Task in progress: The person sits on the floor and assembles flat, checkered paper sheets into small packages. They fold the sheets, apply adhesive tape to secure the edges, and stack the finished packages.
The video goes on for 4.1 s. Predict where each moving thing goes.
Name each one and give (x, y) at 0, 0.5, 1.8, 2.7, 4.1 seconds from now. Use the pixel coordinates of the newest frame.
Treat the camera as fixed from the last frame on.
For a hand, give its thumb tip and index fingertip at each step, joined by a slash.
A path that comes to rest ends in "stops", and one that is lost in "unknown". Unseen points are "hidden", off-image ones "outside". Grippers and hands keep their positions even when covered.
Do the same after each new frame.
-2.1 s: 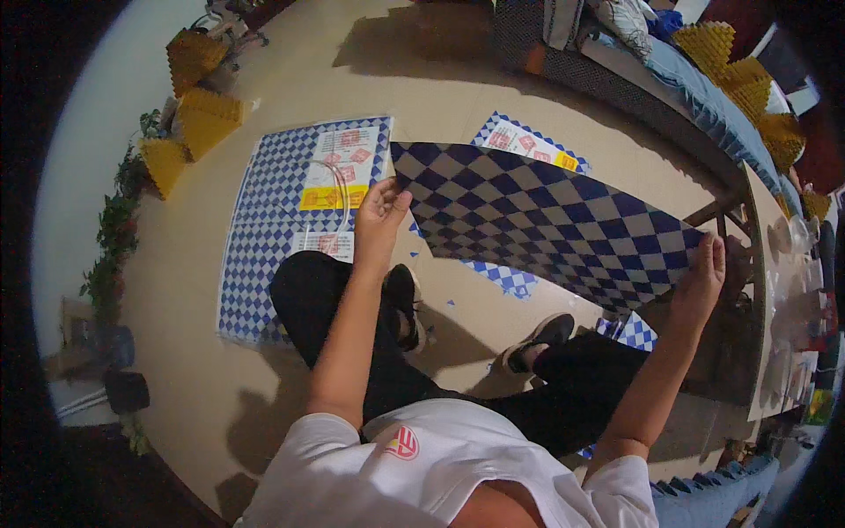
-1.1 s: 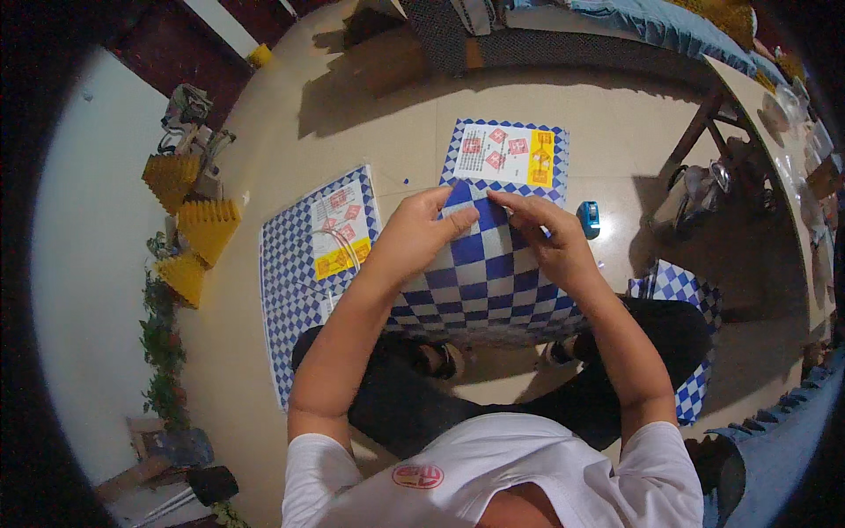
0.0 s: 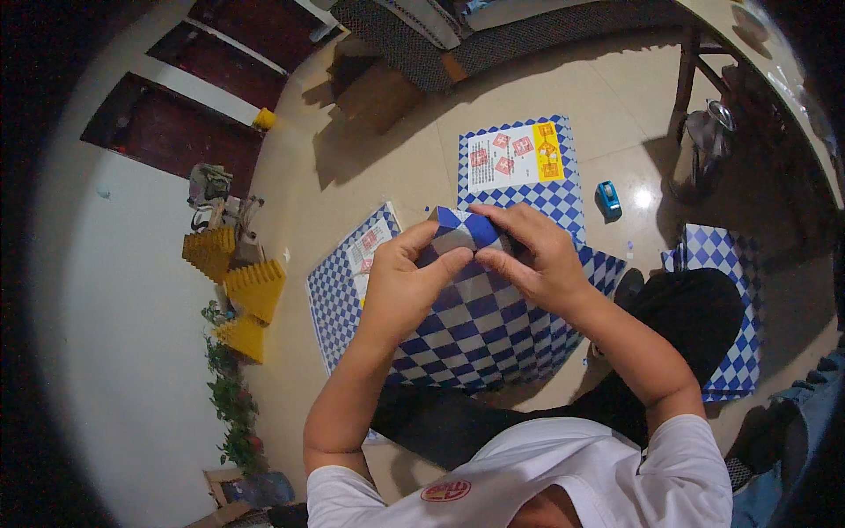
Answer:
blue and white checkered paper sheet: (485, 317) (491, 308) (478, 282) (502, 269) (518, 285)
left hand: (462, 250)/(462, 238) (463, 239)/(437, 198) (381, 225)/(370, 220) (321, 284)/(322, 283) (455, 254)/(432, 211)
right hand: (484, 261)/(482, 207) (481, 253)/(477, 214) (475, 264)/(478, 219) (610, 232)/(626, 208) (557, 240)/(543, 238)

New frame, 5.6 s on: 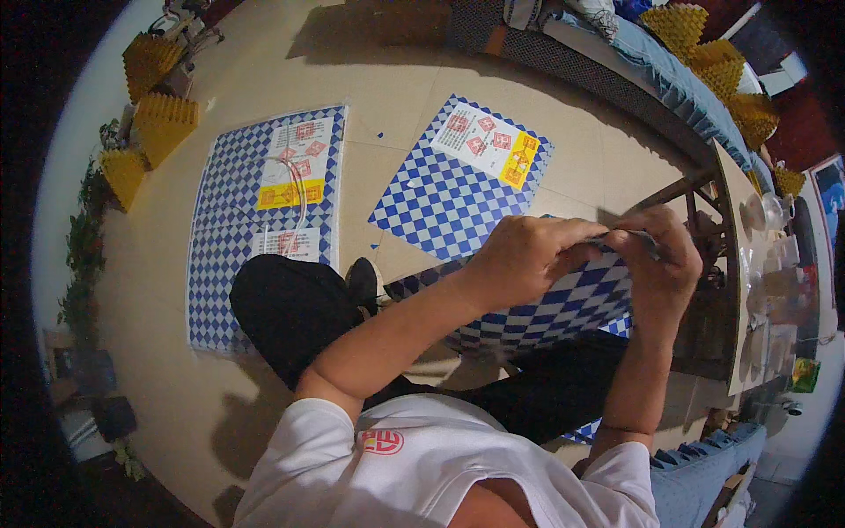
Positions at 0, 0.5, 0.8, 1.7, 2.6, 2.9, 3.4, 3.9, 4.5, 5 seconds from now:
blue and white checkered paper sheet: (541, 314) (576, 298) (583, 283) (578, 298) (566, 264) (488, 281) (481, 265) (473, 257) (506, 285) (523, 329)
left hand: (587, 255)/(596, 230) (482, 291)/(489, 280) (441, 267)/(451, 252) (474, 286)/(466, 267) (407, 252)/(416, 241) (475, 295)/(477, 266) (415, 251)/(410, 233) (412, 247)/(405, 231) (421, 302)/(456, 286) (443, 328)/(499, 322)
right hand: (607, 238)/(623, 227) (727, 241)/(741, 239) (755, 235)/(761, 233) (743, 276)/(735, 273) (717, 276)/(711, 270) (515, 285)/(516, 271) (574, 235)/(577, 210) (556, 247)/(565, 233) (543, 306)/(549, 299) (567, 332)/(569, 328)

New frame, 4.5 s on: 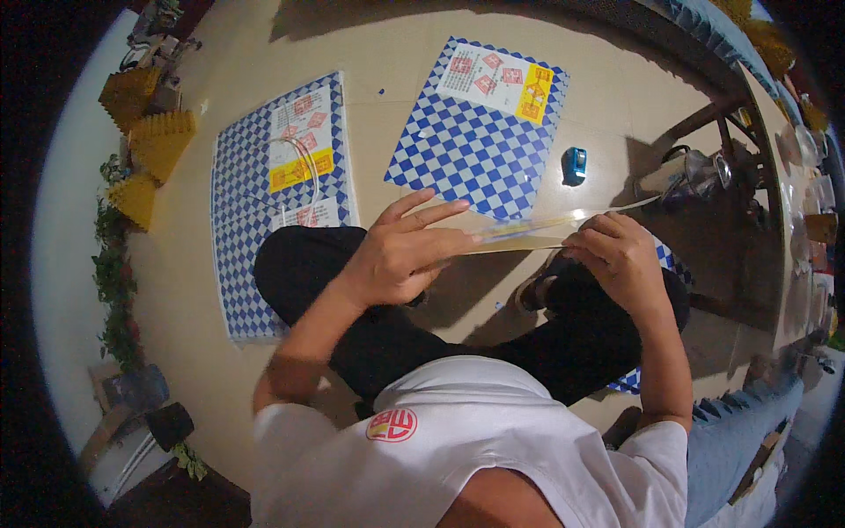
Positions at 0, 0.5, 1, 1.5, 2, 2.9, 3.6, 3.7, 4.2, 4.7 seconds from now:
blue and white checkered paper sheet: (528, 235) (554, 282) (486, 251) (472, 244) (463, 242) (467, 244) (469, 254) (463, 251) (487, 263) (495, 249)
left hand: (436, 264)/(471, 242) (467, 288)/(526, 276) (452, 239)/(456, 236) (442, 227)/(435, 229) (433, 216)/(437, 210) (437, 210)/(445, 197) (440, 213)/(446, 201) (436, 213)/(444, 206) (468, 251)/(492, 216) (476, 258)/(481, 232)
right hand: (574, 255)/(579, 246) (604, 281)/(605, 276) (589, 271)/(592, 266) (565, 253)/(567, 255) (485, 225)/(489, 226) (460, 213)/(461, 214) (458, 222)/(464, 222) (469, 225)/(476, 226) (489, 231)/(493, 232) (539, 234)/(541, 233)

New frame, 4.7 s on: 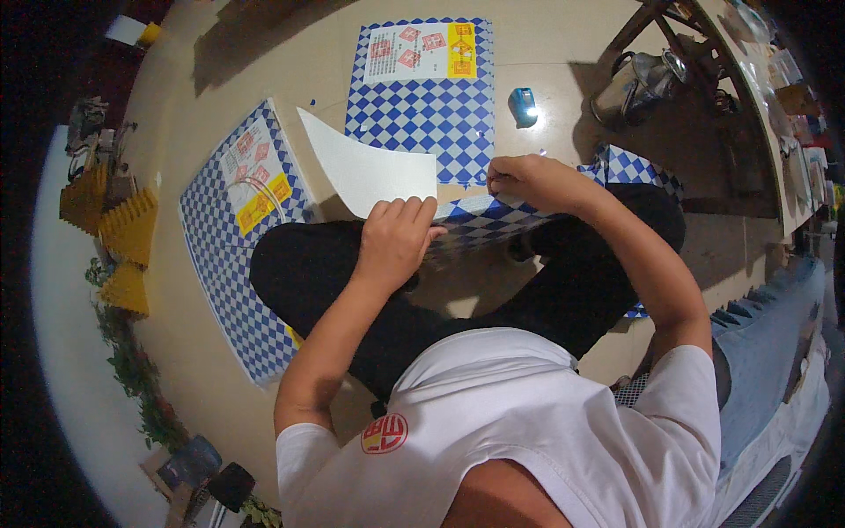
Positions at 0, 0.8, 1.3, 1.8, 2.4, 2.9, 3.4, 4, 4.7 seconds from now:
blue and white checkered paper sheet: (456, 215) (456, 201) (505, 157) (452, 205) (459, 211) (468, 221) (464, 210) (459, 178) (469, 193)
left hand: (439, 231)/(435, 203) (397, 218)/(396, 209) (402, 174)/(403, 151) (430, 196)/(418, 183) (426, 223)/(418, 215) (422, 229)/(414, 206) (428, 238)/(415, 208) (436, 241)/(433, 240) (420, 236)/(419, 237)
right hand: (495, 186)/(498, 184) (573, 148)/(570, 142) (513, 90)/(511, 80) (453, 181)/(457, 177) (418, 206)/(427, 204) (433, 209)/(438, 208) (473, 209)/(475, 211) (461, 222)/(456, 216) (517, 171)/(516, 165)

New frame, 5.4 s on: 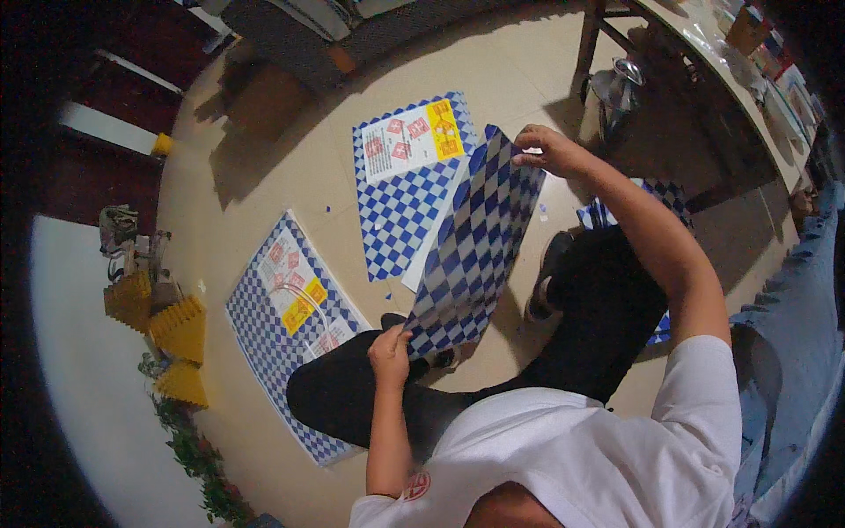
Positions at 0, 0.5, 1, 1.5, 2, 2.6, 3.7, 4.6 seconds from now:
blue and white checkered paper sheet: (473, 244) (465, 275) (454, 257) (450, 269) (461, 288) (458, 290) (469, 299) (469, 285)
left hand: (404, 331)/(403, 326) (415, 314)/(399, 295) (388, 309)/(385, 309) (385, 300)/(387, 296) (399, 303)/(374, 284) (384, 320)/(375, 303) (427, 329)/(417, 314) (403, 324)/(412, 310)
right hand: (513, 164)/(510, 152) (475, 262)/(463, 253) (449, 307)/(447, 297) (395, 296)/(404, 291) (401, 288)/(410, 292) (473, 286)/(475, 278) (478, 288)/(468, 275) (497, 291)/(472, 259)

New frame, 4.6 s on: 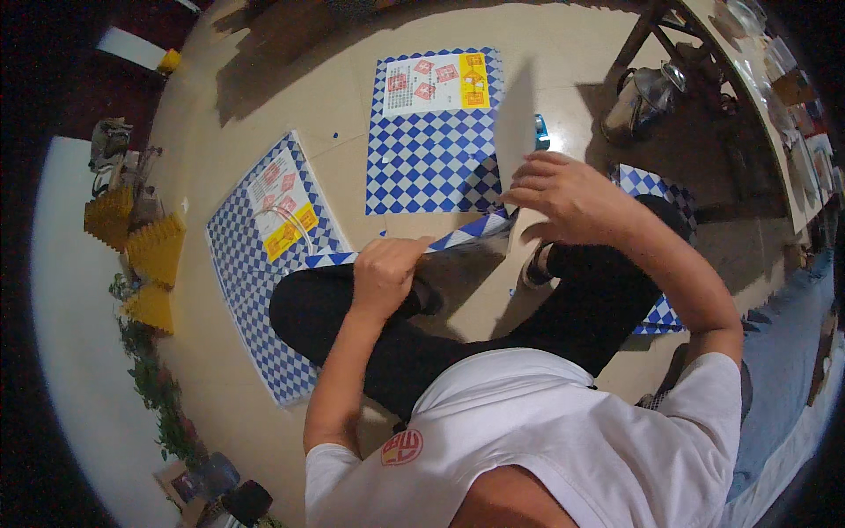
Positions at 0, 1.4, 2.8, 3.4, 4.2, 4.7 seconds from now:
blue and white checkered paper sheet: (495, 224) (483, 234) (481, 211) (483, 222) (488, 142) (456, 168)
left hand: (412, 255)/(426, 240) (475, 237)/(475, 209) (472, 216)/(472, 210) (451, 222)/(448, 216) (350, 202)/(353, 192) (390, 228)/(371, 208)
right hand: (525, 236)/(506, 197) (490, 221)/(488, 209) (502, 212)/(492, 198) (505, 196)/(492, 185) (611, 68)/(607, 45) (504, 208)/(494, 192)

